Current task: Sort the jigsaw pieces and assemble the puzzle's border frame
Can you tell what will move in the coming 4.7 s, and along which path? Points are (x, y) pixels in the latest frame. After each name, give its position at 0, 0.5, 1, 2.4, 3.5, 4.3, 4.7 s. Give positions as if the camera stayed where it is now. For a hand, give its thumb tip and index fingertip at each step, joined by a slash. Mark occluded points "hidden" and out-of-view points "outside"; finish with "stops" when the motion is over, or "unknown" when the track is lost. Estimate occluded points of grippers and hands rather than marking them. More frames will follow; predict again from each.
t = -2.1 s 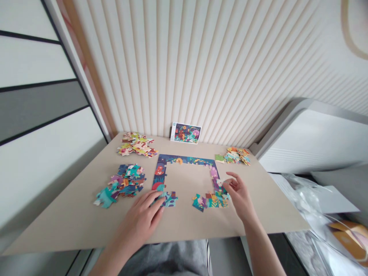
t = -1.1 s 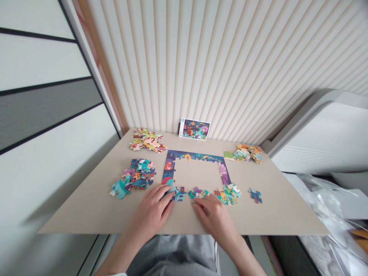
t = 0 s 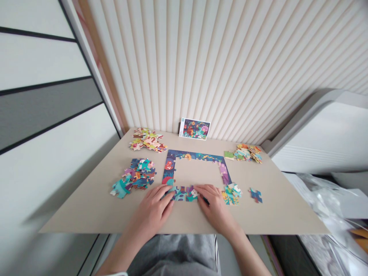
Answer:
teal and purple jigsaw piece with white figure: (193, 194) (238, 183) (245, 189) stops
teal jigsaw piece with pink flower and purple tab: (209, 198) (209, 198) (210, 197) (196, 186) (196, 192) stops
right hand: (200, 196)/(193, 190) (244, 190)/(242, 183) (222, 198)/(218, 189) (200, 187)/(202, 185) (198, 199)/(196, 187) (198, 198)/(197, 188) (202, 204)/(198, 197)

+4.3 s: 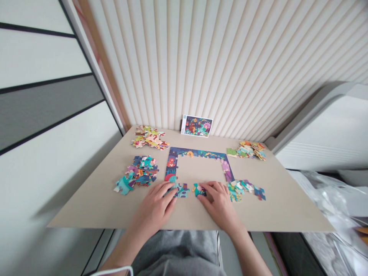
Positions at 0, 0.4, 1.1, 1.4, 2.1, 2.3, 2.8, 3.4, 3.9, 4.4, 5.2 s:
light teal and white jigsaw piece: (238, 186) (238, 186) (238, 186) (238, 186) (238, 186) (238, 186) (238, 186) (238, 186) (238, 186) (238, 186) (224, 189)
right hand: (201, 196)/(199, 186) (205, 201)/(201, 194) (238, 203)/(236, 203) (238, 203)/(235, 204) (238, 203)/(235, 204) (238, 203)/(235, 203) (238, 204)/(235, 204) (236, 204)/(232, 197) (235, 204)/(231, 196) (242, 197)/(241, 189) (227, 196)/(225, 182)

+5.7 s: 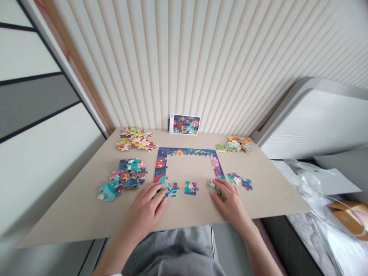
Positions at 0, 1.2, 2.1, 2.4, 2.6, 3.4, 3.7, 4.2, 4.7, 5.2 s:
light teal and white jigsaw piece: (212, 185) (203, 188) stops
left hand: (164, 199)/(168, 190) (165, 199)/(173, 191) (200, 204)/(205, 194) (200, 203)/(205, 194) (203, 201)/(209, 191) (211, 194)/(217, 186) (208, 195)/(215, 186) (211, 196)/(218, 186) (214, 198)/(218, 196) (212, 198)/(219, 196)
right hand: (214, 193)/(212, 182) (241, 182)/(236, 179) (217, 196)/(212, 182) (218, 194)/(212, 184) (219, 194)/(212, 184) (224, 193)/(216, 180) stops

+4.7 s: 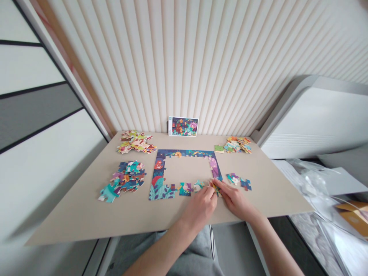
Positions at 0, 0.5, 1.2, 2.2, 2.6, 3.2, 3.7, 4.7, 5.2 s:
teal jigsaw piece with orange leaf: (214, 186) (214, 188) (209, 187) (189, 187) (189, 188) (192, 190) (205, 211) (193, 195) (190, 191)
light teal and white jigsaw piece: (198, 186) (198, 186) (198, 186) (198, 186) (198, 187) (210, 188) (208, 188) stops
left hand: (212, 199)/(216, 197) (209, 198)/(216, 196) (204, 191)/(212, 187) (184, 191)/(191, 188) (184, 191)/(188, 185) (188, 195)/(193, 188) (200, 217)/(208, 216) (188, 196)/(192, 195) (185, 194)/(190, 192)
right hand: (222, 192)/(213, 180) (222, 192)/(213, 179) (221, 193)/(212, 179) (225, 192)/(218, 184) (203, 196)/(197, 181) (215, 194)/(210, 183) (213, 195)/(209, 185) (214, 193)/(210, 185) (212, 196)/(208, 182)

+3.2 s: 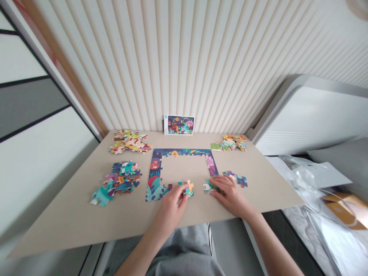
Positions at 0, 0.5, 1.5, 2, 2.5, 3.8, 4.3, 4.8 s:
teal jigsaw piece with orange leaf: (189, 189) (203, 209) (190, 194) (188, 190) (188, 190) (188, 191) (188, 191) (180, 195)
left hand: (186, 194)/(190, 187) (198, 216)/(206, 214) (186, 196)/(190, 195) (183, 194)/(188, 191) (184, 194)/(188, 191) (184, 194)/(188, 191) (184, 194)/(188, 191) (170, 198)/(173, 188)
right hand: (212, 192)/(208, 182) (210, 193)/(207, 183) (212, 191)/(207, 183) (210, 194)/(206, 181) (212, 192)/(207, 181) (214, 191)/(209, 187) (217, 190)/(214, 177) (183, 189)/(179, 185)

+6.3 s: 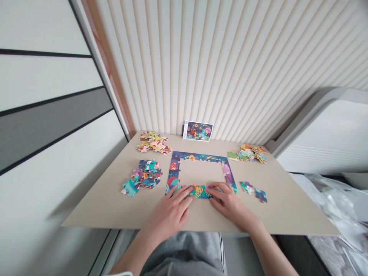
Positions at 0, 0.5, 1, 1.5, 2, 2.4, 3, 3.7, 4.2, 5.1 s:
teal and purple jigsaw piece with white figure: (247, 187) (247, 187) (247, 187) (247, 187) (247, 186) (246, 187) (252, 187) (264, 186) (267, 184) (257, 178)
right hand: (214, 198)/(205, 192) (213, 198)/(204, 194) (213, 198)/(204, 194) (209, 201)/(201, 197) (249, 190)/(245, 185) (247, 192)/(247, 188) (259, 188)/(259, 178) (272, 187)/(273, 183) (276, 186)/(276, 182) (266, 179)/(265, 176)

